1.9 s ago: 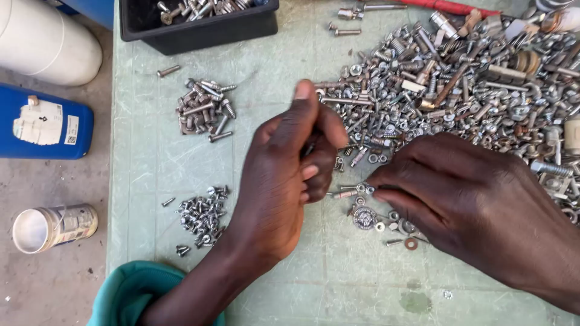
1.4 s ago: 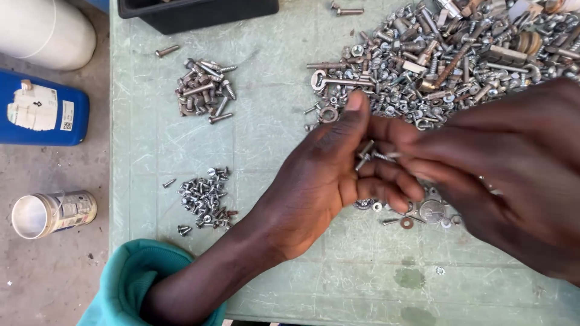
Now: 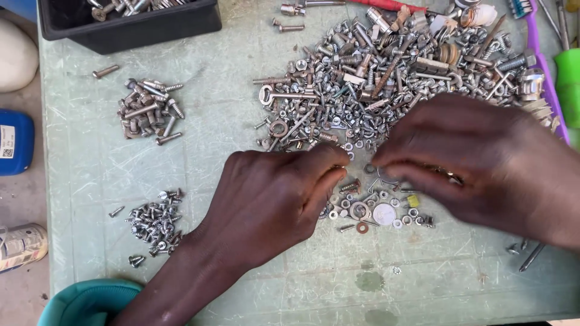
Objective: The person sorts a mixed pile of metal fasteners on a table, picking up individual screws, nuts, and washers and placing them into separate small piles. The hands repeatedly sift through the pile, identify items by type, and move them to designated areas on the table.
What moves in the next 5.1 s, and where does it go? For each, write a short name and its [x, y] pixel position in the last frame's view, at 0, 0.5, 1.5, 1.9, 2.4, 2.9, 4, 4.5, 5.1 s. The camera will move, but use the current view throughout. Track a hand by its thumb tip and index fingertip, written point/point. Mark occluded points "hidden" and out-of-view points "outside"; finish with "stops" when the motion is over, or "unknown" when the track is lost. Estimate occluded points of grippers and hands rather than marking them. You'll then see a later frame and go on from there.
bunch of small silver screws: hidden hidden [290, 155] [347, 201] [124, 37] hidden hidden hidden hidden
left hand: [340, 175]/[339, 164] [308, 112]/[348, 156] [277, 106]/[335, 133] [311, 134]/[392, 182] outside [297, 67]/[329, 52] [379, 192]/[399, 173] [376, 217]/[416, 184] [343, 149]/[374, 147]
right hand: [383, 176]/[375, 163] [376, 200]/[379, 192] [395, 176]/[391, 152] [411, 208]/[368, 158] [421, 126]/[389, 104] [514, 39]/[482, 40] [445, 112]/[418, 112] [455, 127]/[431, 128] [424, 170]/[415, 153]

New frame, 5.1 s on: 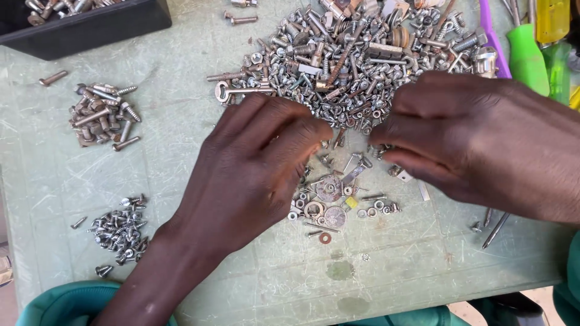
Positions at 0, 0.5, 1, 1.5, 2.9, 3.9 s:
left hand: [298, 142]/[325, 137] [334, 162]/[321, 161] [348, 174]/[330, 161] [337, 174]/[335, 155] [316, 150]/[353, 127] [318, 128]/[371, 169]
right hand: [385, 157]/[375, 140] [385, 138]/[372, 128] [415, 151]/[405, 141] [416, 181]/[428, 191] [413, 170]/[418, 181] [358, 196]/[359, 186]

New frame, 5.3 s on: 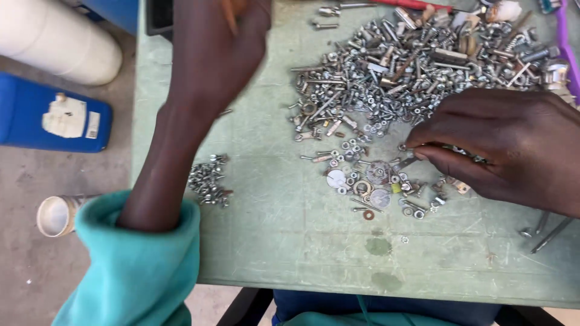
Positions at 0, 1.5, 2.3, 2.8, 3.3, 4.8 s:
large rusty metal disc: [378, 173] [389, 171] stops
left hand: outside/[251, 5] [301, 153]/[315, 146] [328, 75]/[326, 61] [336, 133]/[324, 122] [325, 145]/[339, 133] [388, 103]/[415, 138]
right hand: [417, 151]/[408, 146] [400, 169]/[401, 173] [402, 164]/[398, 162] [421, 127]/[416, 121] [424, 99]/[419, 83] [437, 135]/[430, 119]

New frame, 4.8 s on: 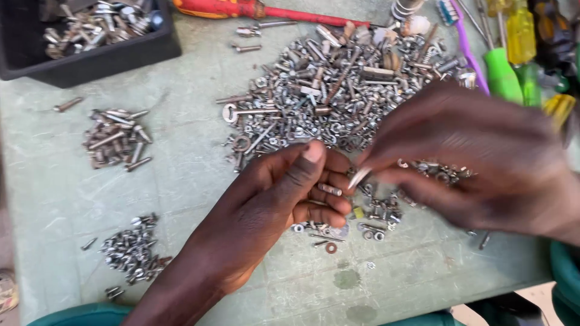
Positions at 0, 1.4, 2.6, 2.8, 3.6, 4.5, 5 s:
bunch of small white cylindrical fuses: [330, 189] hidden hidden hidden [263, 162] [48, 12] hidden
left hand: [318, 149]/[354, 175] [339, 191]/[319, 210] [320, 166]/[299, 201] [268, 127]/[285, 150] [239, 117]/[296, 127] outside [179, 20]/outside
right hand: [375, 181]/[365, 163] [431, 169]/[402, 172] [439, 140]/[413, 129] [426, 141]/[408, 132] [370, 209]/[370, 202] [384, 185]/[380, 181] [400, 172]/[395, 164]

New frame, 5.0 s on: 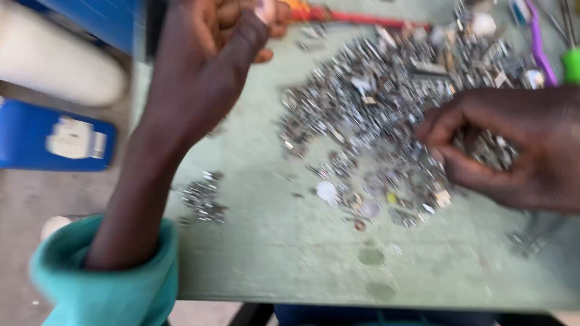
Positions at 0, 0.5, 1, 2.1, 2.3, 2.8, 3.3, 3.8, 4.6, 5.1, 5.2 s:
bunch of short silver bolts: hidden hidden hidden hidden hidden hidden hidden hidden hidden [448, 109] [428, 111]
left hand: [261, 8]/outside [344, 133]/[344, 106] [279, 87]/[294, 95] [306, 96]/[304, 90] [331, 120]/[326, 117] [339, 169]/[358, 168] [320, 169]/[329, 164] [351, 153]/[351, 137] [328, 118]/[329, 110] [360, 155]/[366, 145] [365, 162]/[372, 145]
right hand: [436, 155]/[431, 146] [436, 148]/[420, 142] [489, 66]/[521, 60] [357, 178]/[353, 175] [463, 111]/[465, 111] [403, 141]/[400, 157] [393, 183]/[388, 176] [421, 156]/[419, 150] [387, 159]/[390, 145] [446, 117]/[444, 110] [452, 113]/[431, 110]

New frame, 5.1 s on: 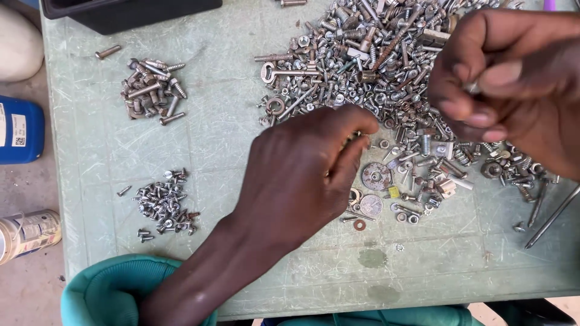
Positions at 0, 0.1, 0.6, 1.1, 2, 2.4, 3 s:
bunch of short silver bolts: [473, 88] [449, 90] hidden hidden hidden [467, 66] hidden
left hand: [361, 144]/[370, 133] [364, 152]/[373, 131] [341, 102]/[346, 109] [371, 141]/[373, 128] [284, 40]/[300, 80] [309, 80]/[299, 120] [305, 160]/[288, 161]
right hand: [471, 98]/[465, 89] [482, 93]/[451, 89] [377, 158]/[375, 148] [419, 82]/[410, 122] [361, 137]/[358, 129] [513, 27]/[446, 82] [464, 57]/[451, 125]

